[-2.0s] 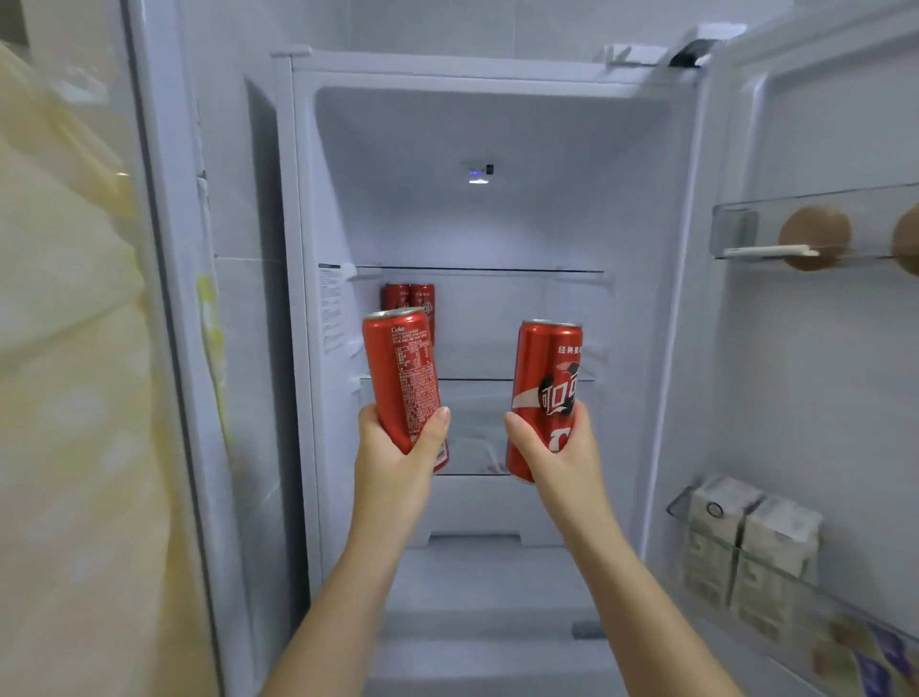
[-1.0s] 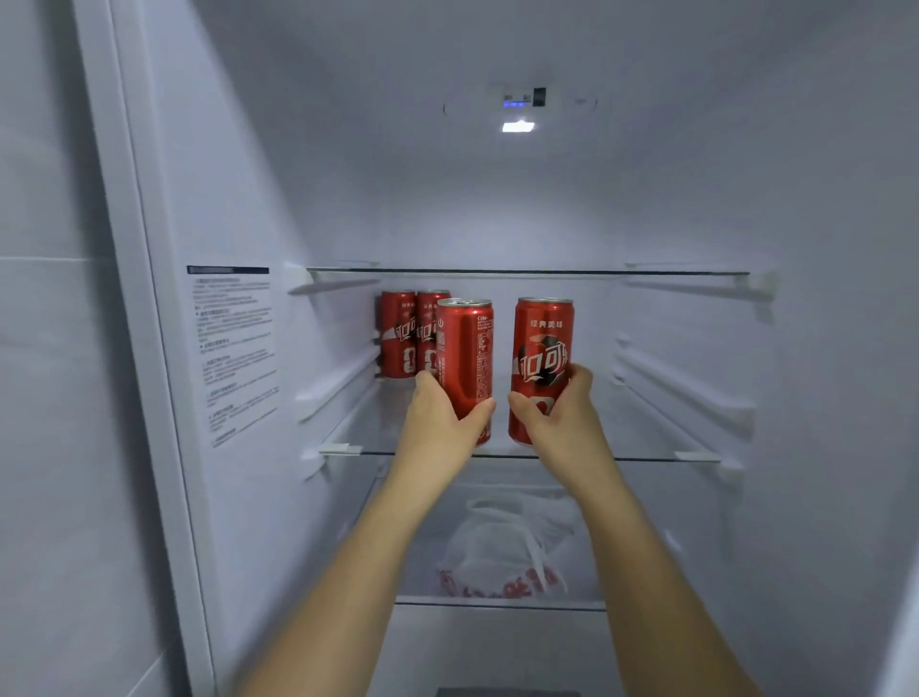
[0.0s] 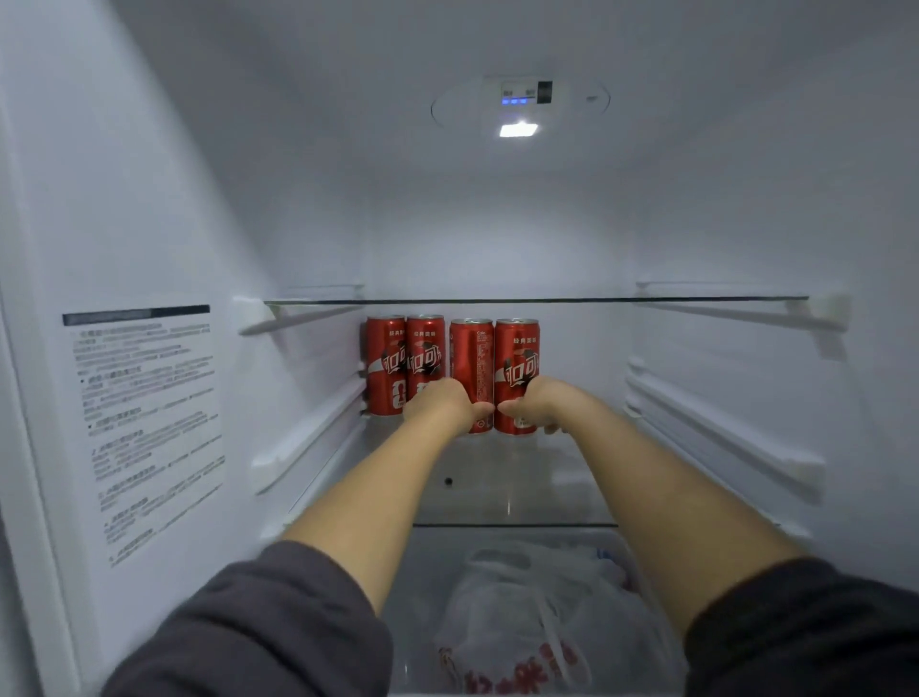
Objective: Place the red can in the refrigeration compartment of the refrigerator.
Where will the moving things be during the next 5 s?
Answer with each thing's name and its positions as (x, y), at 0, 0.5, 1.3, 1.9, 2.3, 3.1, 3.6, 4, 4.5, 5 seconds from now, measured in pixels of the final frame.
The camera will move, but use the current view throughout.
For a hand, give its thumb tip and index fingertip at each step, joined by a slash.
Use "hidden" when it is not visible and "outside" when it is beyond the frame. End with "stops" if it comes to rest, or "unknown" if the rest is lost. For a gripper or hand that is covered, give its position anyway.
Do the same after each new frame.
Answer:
red cola can: (517, 375) (507, 365) (504, 364) (501, 365) (501, 365) hidden hidden hidden hidden hidden
left hand: (491, 403)/(454, 410) (490, 393)/(453, 408) (470, 388)/(458, 401) (492, 388)/(483, 390) (757, 517)/(678, 420) unknown
right hand: (498, 405)/(522, 403) (497, 401)/(517, 394) (501, 399)/(512, 390) (569, 427)/(583, 377) (857, 652)/(810, 467) unknown

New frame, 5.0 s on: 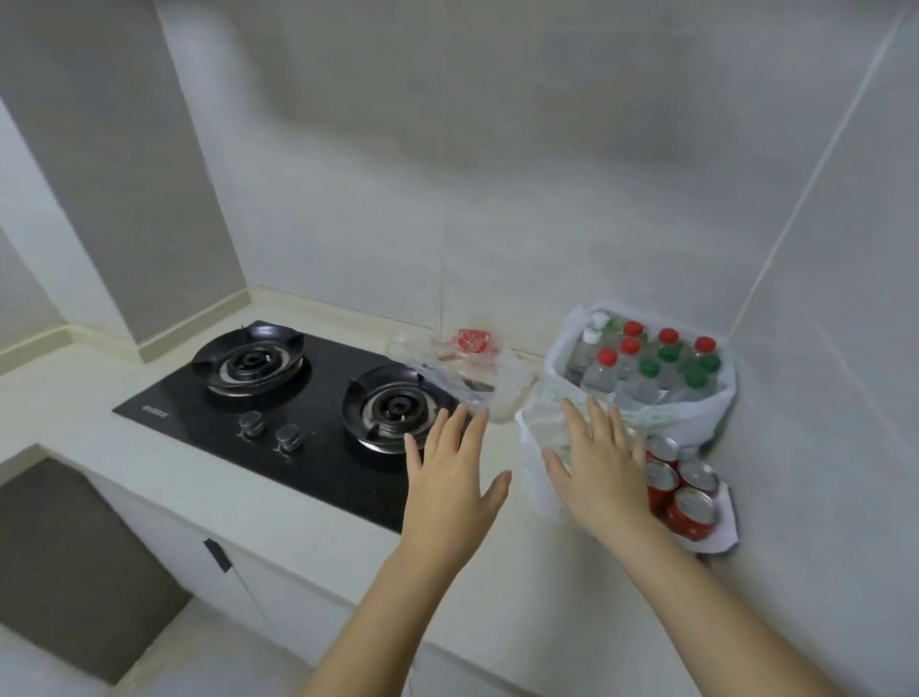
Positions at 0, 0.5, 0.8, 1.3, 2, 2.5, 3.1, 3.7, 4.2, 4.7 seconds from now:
red cola can: (659, 454) (659, 454) (621, 454) (619, 459) (472, 391) (381, 507) (375, 513) (374, 534) (373, 534) (359, 413)
red cola can: (658, 486) (658, 486) (644, 488) (642, 490) (523, 402) (465, 486) (462, 488) (469, 505) (467, 504) (482, 393)
left hand: (508, 464)/(481, 401) (607, 449)/(600, 411) (618, 456)/(622, 418) (618, 470)/(620, 435) (485, 413)/(468, 363) (399, 522)/(378, 485) (398, 529)/(360, 494) (408, 556)/(370, 533) (403, 557)/(376, 535) (418, 445)/(369, 415)
right hand: (547, 443)/(570, 393) (634, 479)/(667, 448) (635, 478)/(665, 445) (636, 493)/(664, 449) (513, 406)/(537, 357) (456, 487)/(467, 441) (447, 501)/(463, 439) (454, 536)/(468, 502) (451, 536)/(465, 512) (450, 428)/(464, 392)

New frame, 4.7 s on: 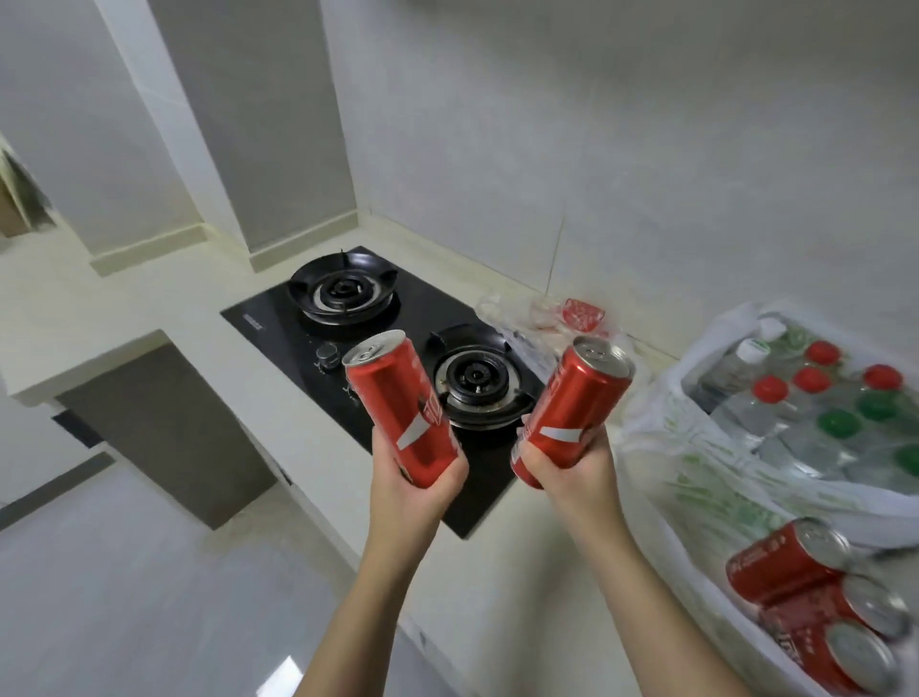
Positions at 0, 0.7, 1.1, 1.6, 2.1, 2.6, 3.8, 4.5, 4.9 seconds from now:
red cola can: (402, 408) (325, 380) outside hidden hidden hidden hidden hidden hidden
red cola can: (572, 411) (551, 342) (269, 311) outside hidden hidden hidden hidden hidden
left hand: (469, 461)/(421, 405) (381, 407)/(347, 364) outside outside unknown
right hand: (516, 448)/(548, 402) (502, 378)/(517, 334) (200, 361)/(246, 311) outside unknown

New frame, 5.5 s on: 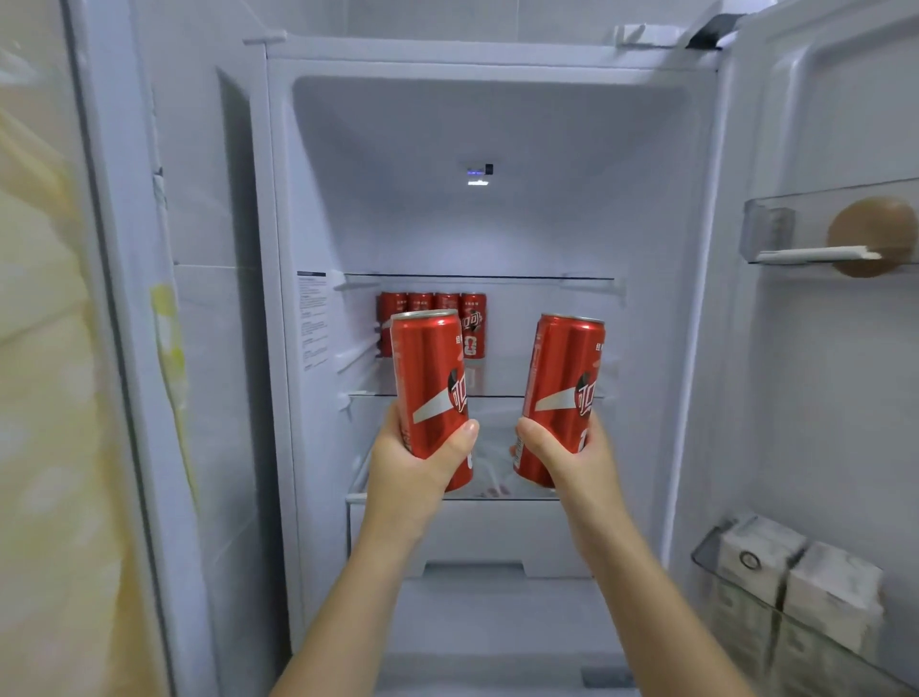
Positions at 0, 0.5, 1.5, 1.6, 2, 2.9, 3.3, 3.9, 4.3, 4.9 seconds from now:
red cola can: (432, 400) (437, 337) (483, 340) (487, 338) (496, 330) (500, 326) (499, 326) (491, 318) (491, 318) hidden
red cola can: (559, 401) (522, 339) (530, 341) (529, 339) (527, 331) stops
left hand: (475, 423)/(438, 389) (455, 353)/(436, 340) (498, 357)/(475, 340) (500, 355)/(476, 343) (508, 347)/(480, 350) (501, 347)/(495, 343) (504, 347)/(504, 340) (507, 332)/(488, 313) (551, 381)/(528, 344) outside/(888, 548)
right hand: (515, 417)/(547, 388) (502, 348)/(518, 335) (512, 352)/(538, 343) (512, 350)/(538, 345) (511, 344)/(530, 345) (519, 347)/(525, 348) (520, 350)/(522, 351) (530, 383)/(528, 345) (567, 381)/(563, 327) outside

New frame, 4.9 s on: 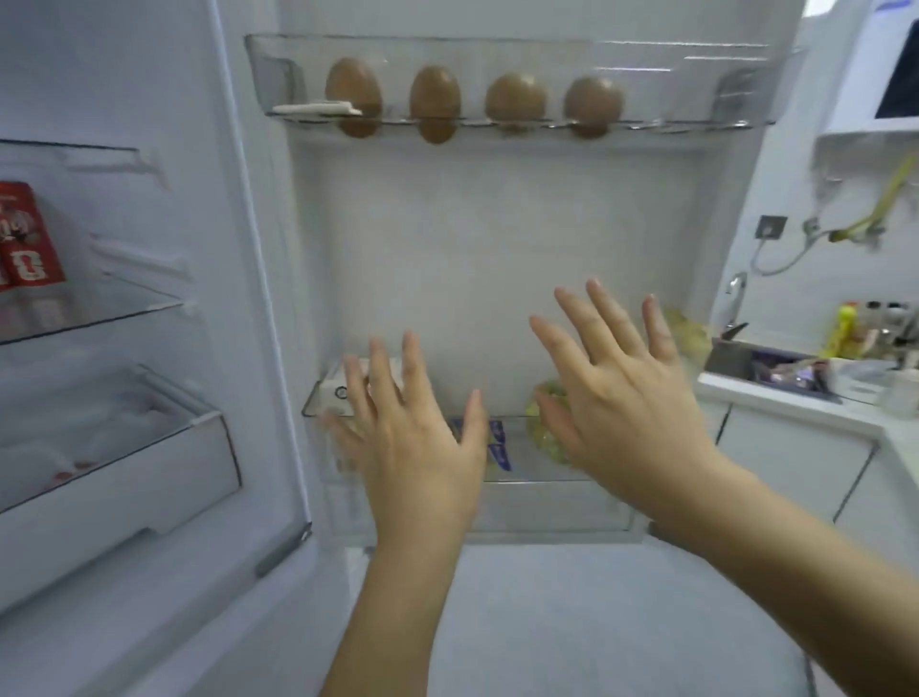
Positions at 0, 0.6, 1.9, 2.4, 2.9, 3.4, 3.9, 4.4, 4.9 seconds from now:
left hand: (474, 394)/(407, 341) outside unknown
right hand: (545, 399)/(547, 327) outside unknown

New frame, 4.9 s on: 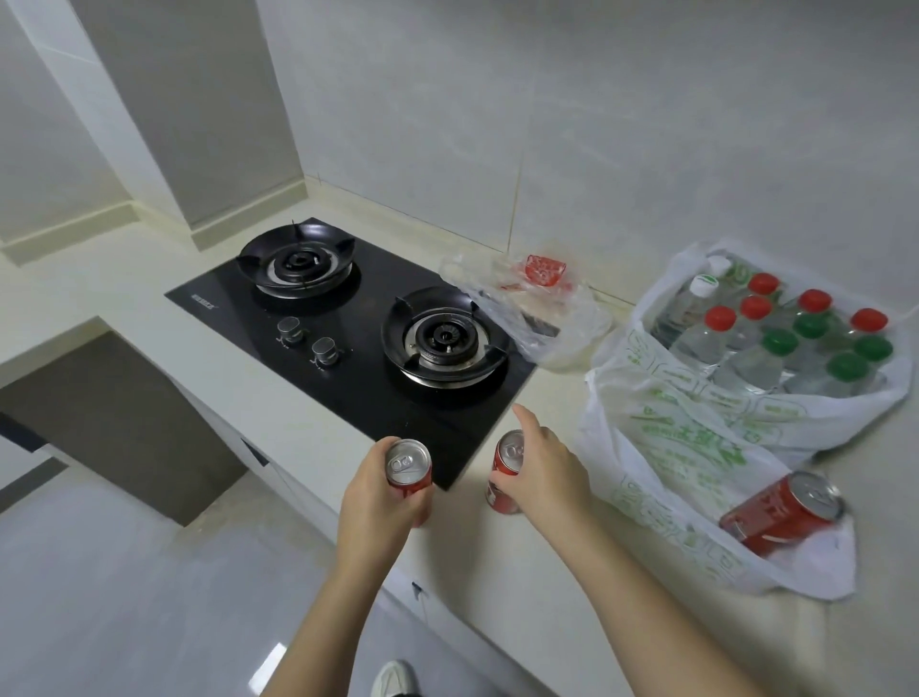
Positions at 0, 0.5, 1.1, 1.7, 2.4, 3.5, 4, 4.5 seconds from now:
red cola can: (409, 480) (408, 476) (404, 485) (407, 440) (312, 316) hidden hidden hidden
red cola can: (510, 471) (512, 466) (518, 473) (525, 427) (556, 289) outside hidden hidden
left hand: (428, 492)/(410, 452) (436, 503)/(391, 450) (437, 508)/(402, 477) (448, 475)/(421, 456) (385, 326)/(335, 297) outside unknown
right hand: (494, 468)/(519, 400) (488, 488)/(536, 416) (484, 504)/(512, 467) (488, 465)/(512, 434) (496, 319)/(521, 287) outside unknown

